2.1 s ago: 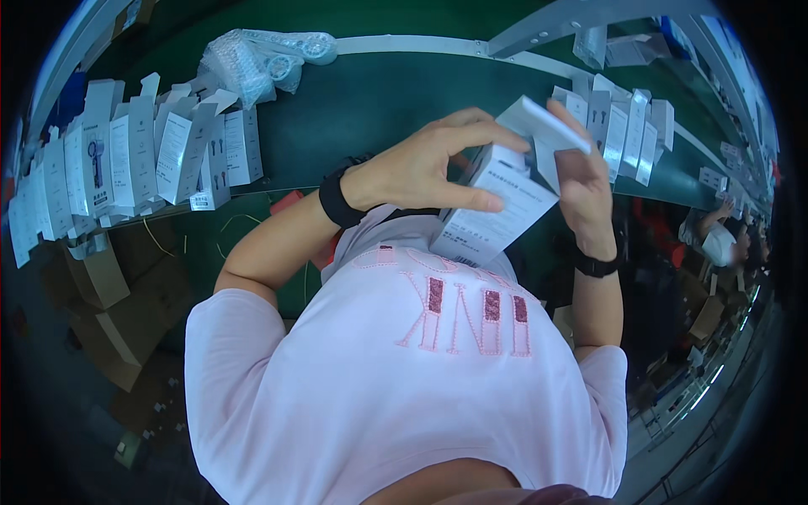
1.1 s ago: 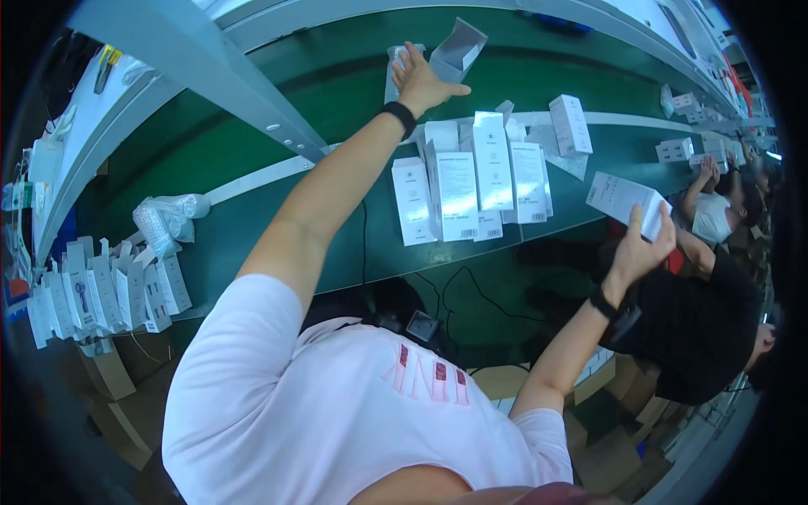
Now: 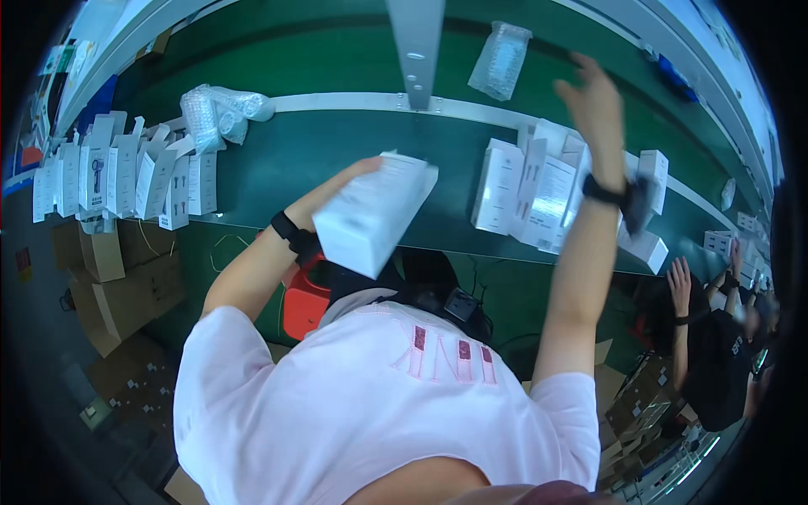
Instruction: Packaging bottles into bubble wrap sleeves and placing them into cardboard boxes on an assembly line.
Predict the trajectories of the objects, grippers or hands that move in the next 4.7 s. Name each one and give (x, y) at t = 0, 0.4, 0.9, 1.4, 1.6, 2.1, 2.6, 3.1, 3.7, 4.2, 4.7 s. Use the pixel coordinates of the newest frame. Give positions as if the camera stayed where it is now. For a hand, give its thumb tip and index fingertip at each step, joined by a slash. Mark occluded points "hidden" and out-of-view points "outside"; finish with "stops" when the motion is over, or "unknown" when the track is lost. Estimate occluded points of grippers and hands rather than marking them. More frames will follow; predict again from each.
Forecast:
white product box: (375, 212) (346, 197) (253, 163) (253, 163) (253, 163) (253, 163) (253, 163) (253, 163) (253, 163) (359, 184) (330, 192)
bubble-wrapped bottle: (500, 61) (519, 87) (507, 223) (383, 211) (355, 191) (304, 164) (243, 99) (233, 122) (313, 203) (434, 244) (447, 259)
bubble-wrapped bottle: hidden hidden hidden hidden hidden hidden outside (176, 52) hidden hidden hidden
left hand: (378, 160)/(403, 176) (363, 179)/(365, 159) (426, 240)/(447, 126) (332, 247)/(315, 181) (306, 236)/(286, 174) (259, 208)/(261, 149) (256, 126)/(214, 119) (227, 179)/(208, 144) (270, 282)/(297, 193) (362, 140)/(357, 145) (343, 185)/(364, 188)
right hand: (559, 83)/(577, 52) (528, 60)/(531, 64) (601, 181)/(581, 149) (354, 279)/(312, 237) (300, 243)/(259, 207) (269, 185)/(283, 142) outside (199, 100)/(198, 81) (221, 201)/(317, 65) (442, 183)/(438, 185) (463, 202)/(453, 176)

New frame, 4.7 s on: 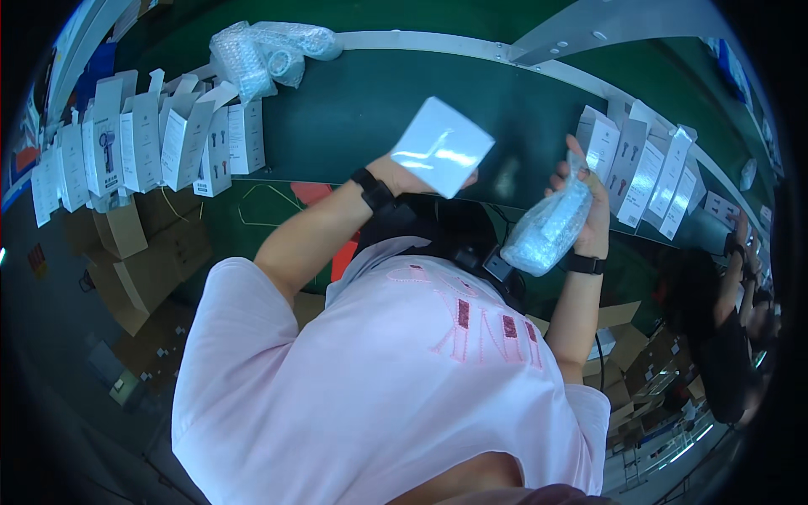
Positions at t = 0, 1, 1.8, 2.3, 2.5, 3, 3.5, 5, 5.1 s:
white product box: (442, 146) (436, 199) (364, 214) (287, 191) (291, 209) (301, 226) (308, 209) (711, 239) (693, 230)
bubble-wrapped bottle: (550, 225) (646, 164) (411, 126) (309, 132) (335, 146) (355, 146) (377, 147) hidden hidden
small clear accessory bag: hidden (434, 106) (434, 106) (472, 87) (359, 42) (380, 147) hidden hidden hidden
left hand: (445, 137)/(470, 142) (448, 132)/(457, 108) (352, 176)/(376, 146) (252, 123)/(308, 111) (274, 107)/(353, 123) (309, 101)/(397, 149) (343, 196)/(365, 104) (642, 173)/(616, 111) (640, 174)/(620, 113)

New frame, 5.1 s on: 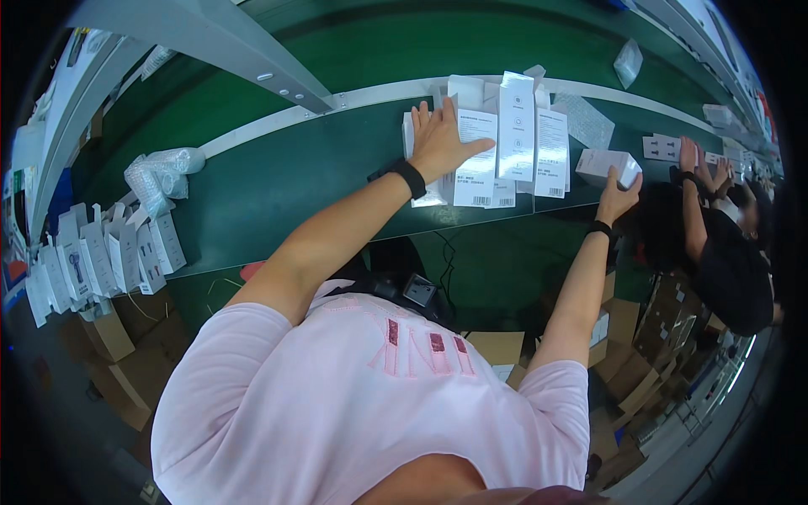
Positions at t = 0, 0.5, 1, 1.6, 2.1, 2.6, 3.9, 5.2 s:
white product box: (475, 158) (451, 144) (278, 200) (255, 223) (170, 285) (170, 285) (231, 267) (215, 306)
bubble-wrapped bottle: (179, 160) (179, 160) (179, 160) (181, 149) (133, 209) (159, 226) (192, 234) hidden
left hand: (491, 146)/(446, 98) (454, 130)/(437, 107) (245, 183)/(272, 174) (252, 219)/(222, 201) (160, 237)/(144, 214) (183, 256)/(158, 227) (192, 225)/(218, 228) (199, 305)/(188, 226)
right hand: (612, 165)/(638, 170) (453, 181)/(470, 167) (313, 202)/(324, 167) (202, 162)/(199, 134) (117, 238)/(82, 179) (150, 259)/(112, 234) (194, 243)/(199, 226) (190, 283)/(197, 273)

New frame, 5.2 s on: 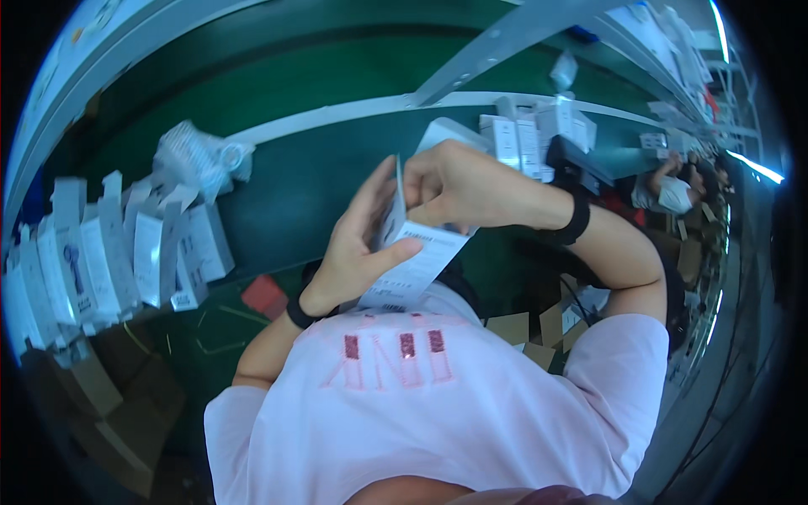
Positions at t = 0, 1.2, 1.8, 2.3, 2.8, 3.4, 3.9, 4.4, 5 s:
white product box: (414, 256) (498, 240) (605, 159) (592, 152) (633, 140) (633, 140) hidden hidden hidden
bubble-wrapped bottle: (564, 71) (564, 71) (564, 71) (533, 55) (596, 114) (578, 198) (578, 179) (560, 177) (583, 189)
white product box: (500, 141) (500, 141) (500, 141) (500, 141) (500, 141) (500, 141) (487, 149) (459, 180) (482, 198)
left hand: (419, 247)/(388, 161) (508, 229)/(500, 183) (586, 115)/(564, 73) (531, 75)/(511, 58) (560, 157)/(545, 121) (554, 226)/(546, 209) (499, 142)/(464, 119) (442, 147)/(465, 163) (486, 228)/(461, 168)
right hand: (418, 218)/(419, 209) (539, 219)/(524, 197) (622, 165)/(634, 151) (598, 155)/(611, 154) (618, 136)/(630, 119) (605, 195)/(575, 149) (579, 176)/(573, 163) (559, 166)/(548, 148) (516, 214)/(495, 177)

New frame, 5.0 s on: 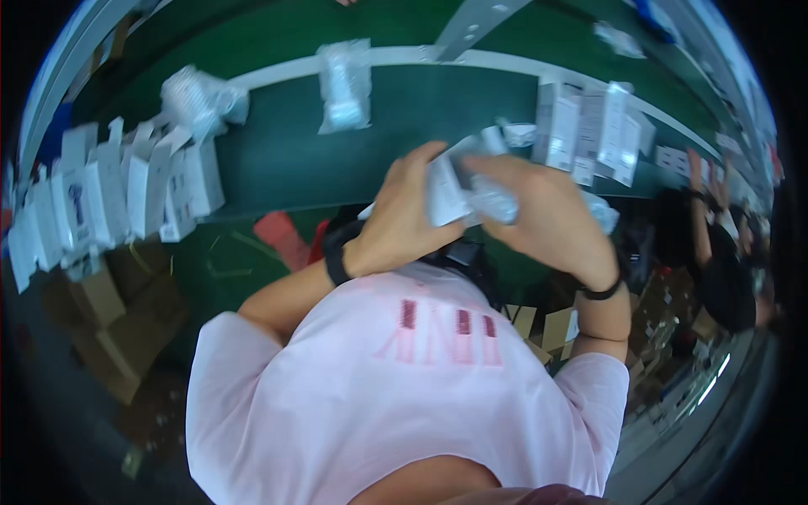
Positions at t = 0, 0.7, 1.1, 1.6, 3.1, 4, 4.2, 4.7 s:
bubble-wrapped bottle: (593, 212) (613, 207) (415, 150) (396, 187) hidden hidden hidden hidden
white product box: (452, 187) (397, 167) (378, 241) (387, 208) (382, 222) (408, 231) (409, 234) (500, 217)
small clear accessory bag: (518, 133) (518, 133) hidden hidden (389, 162) hidden hidden hidden
left hand: (461, 221)/(443, 143) (372, 177)/(360, 100) (338, 183)/(369, 166) (351, 168)/(374, 140) (348, 167)/(377, 128) (383, 250)/(383, 169) (401, 238)/(408, 174) (523, 203)/(536, 146)
right hand: (495, 216)/(478, 163) (745, 249)/(715, 174) (458, 85)/(421, 54) (479, 123)/(466, 102) (388, 171)/(372, 155) (405, 199)/(425, 138) (434, 212)/(421, 147) (522, 225)/(540, 171)

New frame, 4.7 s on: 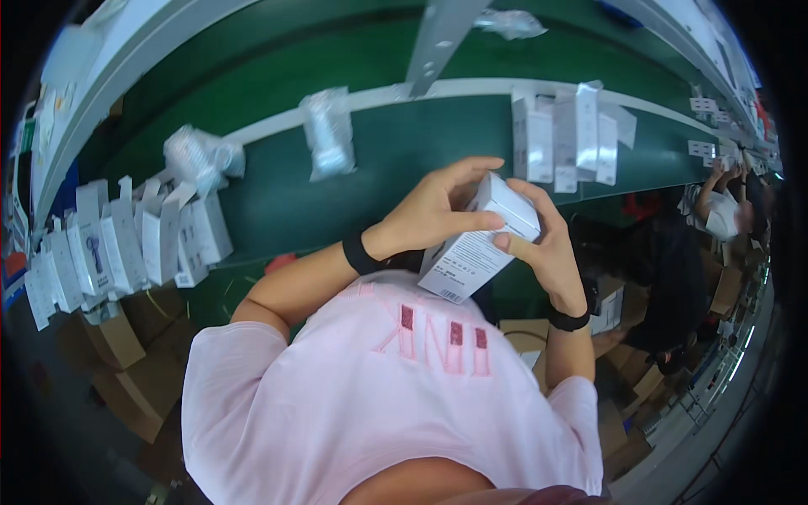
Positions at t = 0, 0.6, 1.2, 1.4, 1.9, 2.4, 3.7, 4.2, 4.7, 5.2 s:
white product box: (480, 240) (636, 161) (645, 167) stops
bubble-wrapped bottle: (509, 23) (487, 17) (598, 118) (577, 117) (586, 159) (562, 178) (617, 217) (532, 180) (593, 226) (427, 256)
white product box: (581, 129) (581, 129) (581, 129) (581, 129) (581, 129) (581, 129) (526, 141) (457, 209) (443, 201) (415, 288)
small clear accessory bag: hidden hidden hidden hidden hidden hidden hidden (464, 134) (446, 145) (404, 172)
left hand: (495, 225)/(502, 167) (489, 23)/(493, 1) (555, 77)/(586, 88) (534, 83)/(566, 91) (525, 94)/(546, 95) (495, 148)/(524, 152) (525, 99)/(518, 114) (464, 147)/(476, 164) (440, 181)/(430, 149) (404, 241)/(422, 239)
right hand: (495, 246)/(509, 190) (643, 162)/(661, 167) (652, 166)/(680, 136) (626, 178)/(660, 144) (601, 189)/(631, 151) (589, 209)/(604, 203) (607, 193)/(602, 188) (486, 152)/(484, 156) (644, 183)/(629, 165) (511, 173)/(478, 175)

